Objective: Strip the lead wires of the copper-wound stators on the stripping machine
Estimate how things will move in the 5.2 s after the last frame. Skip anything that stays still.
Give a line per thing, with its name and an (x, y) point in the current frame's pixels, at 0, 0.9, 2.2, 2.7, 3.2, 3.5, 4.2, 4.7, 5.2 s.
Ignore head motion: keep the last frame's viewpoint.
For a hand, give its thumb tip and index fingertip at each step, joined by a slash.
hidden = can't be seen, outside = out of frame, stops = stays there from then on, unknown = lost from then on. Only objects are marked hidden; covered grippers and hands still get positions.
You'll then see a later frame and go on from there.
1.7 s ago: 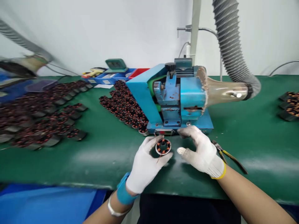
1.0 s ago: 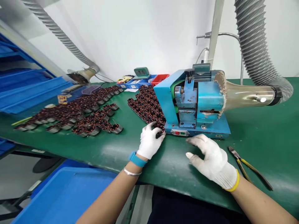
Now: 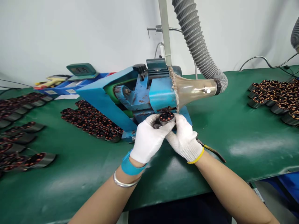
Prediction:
copper-wound stator: (166, 118) (163, 130) (164, 126) (166, 117) (167, 118) (169, 117) (167, 131) (166, 118) (170, 119)
left hand: (175, 121)/(169, 115) (169, 137)/(162, 118) (175, 131)/(160, 118) (176, 123)/(166, 114) (177, 125)/(167, 114) (176, 126)/(166, 115) (172, 135)/(161, 123) (173, 123)/(163, 114) (176, 124)/(166, 113)
right hand: (166, 127)/(168, 115) (159, 142)/(161, 122) (159, 134)/(164, 118) (166, 122)/(165, 111) (165, 124)/(167, 110) (165, 125)/(167, 112) (180, 116)/(179, 119) (170, 117)/(165, 114) (174, 117)/(170, 112)

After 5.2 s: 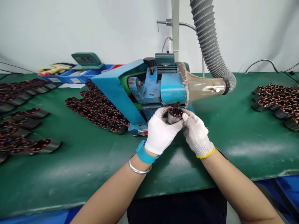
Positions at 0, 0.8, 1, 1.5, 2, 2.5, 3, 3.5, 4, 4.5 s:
copper-wound stator: (175, 115) (54, 147) stops
copper-wound stator: (119, 128) (119, 128) (119, 128) (153, 146) (171, 118) (172, 114) (173, 122) (164, 123) (175, 138) (174, 133)
left hand: (184, 119)/(174, 108) (89, 156)/(42, 151) (117, 136)/(110, 127) (148, 154)/(148, 151) (179, 122)/(171, 114) (181, 115)/(174, 114) (179, 126)/(171, 112) (172, 128)/(162, 116) (181, 143)/(179, 130) (183, 139)/(175, 125)
right hand: (183, 112)/(177, 108) (168, 131)/(164, 129) (164, 140)/(161, 135) (153, 157)/(153, 131) (168, 127)/(169, 113) (169, 121)/(171, 112) (169, 129)/(170, 113) (167, 134)/(168, 117) (185, 113)/(182, 118) (191, 110)/(188, 112)

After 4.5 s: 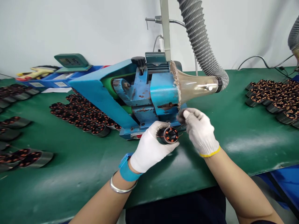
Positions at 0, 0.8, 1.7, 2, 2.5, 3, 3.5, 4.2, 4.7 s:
copper-wound stator: (170, 135) (166, 116) (168, 130) (160, 125) (162, 117) (163, 119) (162, 120) (130, 161) (55, 172)
left hand: (178, 141)/(169, 127) (176, 119)/(166, 112) (179, 135)/(165, 123) (172, 129)/(157, 117) (171, 120)/(160, 110) (172, 126)/(159, 113) (171, 125)/(159, 112) (121, 170)/(138, 148) (71, 170)/(59, 163)
right hand: (184, 111)/(181, 113) (168, 116)/(164, 110) (180, 114)/(177, 120) (169, 122)/(171, 117) (167, 118)/(163, 113) (168, 125)/(164, 114) (167, 125)/(165, 115) (181, 115)/(181, 116) (167, 130)/(169, 128)

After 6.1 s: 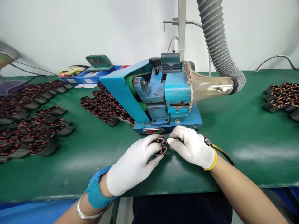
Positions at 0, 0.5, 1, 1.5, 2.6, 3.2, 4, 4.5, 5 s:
copper-wound stator: (159, 147) (161, 149) (168, 121) (176, 114) (170, 125) (169, 127) (175, 115) (176, 115) (177, 115)
left hand: (161, 153)/(161, 151) (165, 153)/(165, 152) (178, 127)/(165, 110) (186, 117)/(177, 109) (176, 133)/(167, 116) (178, 132)/(168, 117) (186, 118)/(176, 109) (186, 119)/(174, 110) (187, 118)/(174, 111)
right hand: (168, 140)/(168, 143) (186, 118)/(188, 130) (174, 137)/(173, 113) (177, 122)/(181, 105) (175, 140)/(173, 118) (177, 132)/(179, 125) (182, 112)/(178, 108) (184, 114)/(179, 108) (184, 114)/(181, 108)

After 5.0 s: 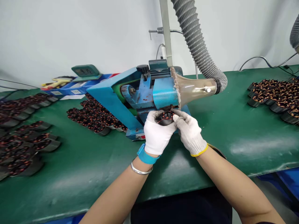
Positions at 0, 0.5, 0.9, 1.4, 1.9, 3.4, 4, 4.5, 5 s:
copper-wound stator: (166, 118) (164, 128) (164, 121) (165, 117) (160, 130) (46, 159) stops
copper-wound stator: hidden hidden hidden hidden hidden (143, 147) (165, 120) (166, 117) (168, 122)
left hand: (177, 120)/(165, 115) (175, 130)/(161, 122) (172, 125)/(164, 116) (173, 120)/(165, 113) (170, 135)/(159, 123) (148, 151)/(133, 136) (174, 121)/(166, 116) (175, 119)/(168, 114) (175, 126)/(166, 116)
right hand: (172, 117)/(171, 112) (188, 109)/(186, 114) (166, 124)/(166, 116) (169, 117)/(166, 112) (162, 137)/(163, 124) (152, 162)/(149, 139) (164, 129)/(167, 114) (166, 126)/(168, 112) (167, 131)/(169, 114)

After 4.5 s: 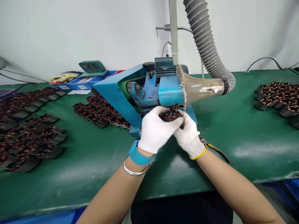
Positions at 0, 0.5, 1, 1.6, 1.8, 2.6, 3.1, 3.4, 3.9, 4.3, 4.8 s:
copper-wound stator: (171, 116) (173, 122) (167, 131) (168, 126) (172, 119) (173, 115) (170, 129) (166, 123) (171, 117) (174, 117) (175, 116)
left hand: (180, 118)/(173, 113) (179, 126)/(171, 115) (173, 141)/(170, 121) (178, 131)/(167, 118) (183, 126)/(171, 116) (183, 121)/(173, 113) (179, 131)/(167, 121) (175, 128)/(162, 113) (179, 122)/(170, 113) (182, 123)/(173, 112) (184, 123)/(174, 112)
right hand: (171, 126)/(173, 111) (171, 131)/(173, 113) (167, 137)/(168, 117) (164, 136)/(170, 118) (169, 124)/(172, 113) (174, 119)/(174, 110) (189, 112)/(188, 124) (174, 127)/(177, 120) (166, 122)/(168, 110) (171, 122)/(173, 110) (171, 121)/(174, 110)

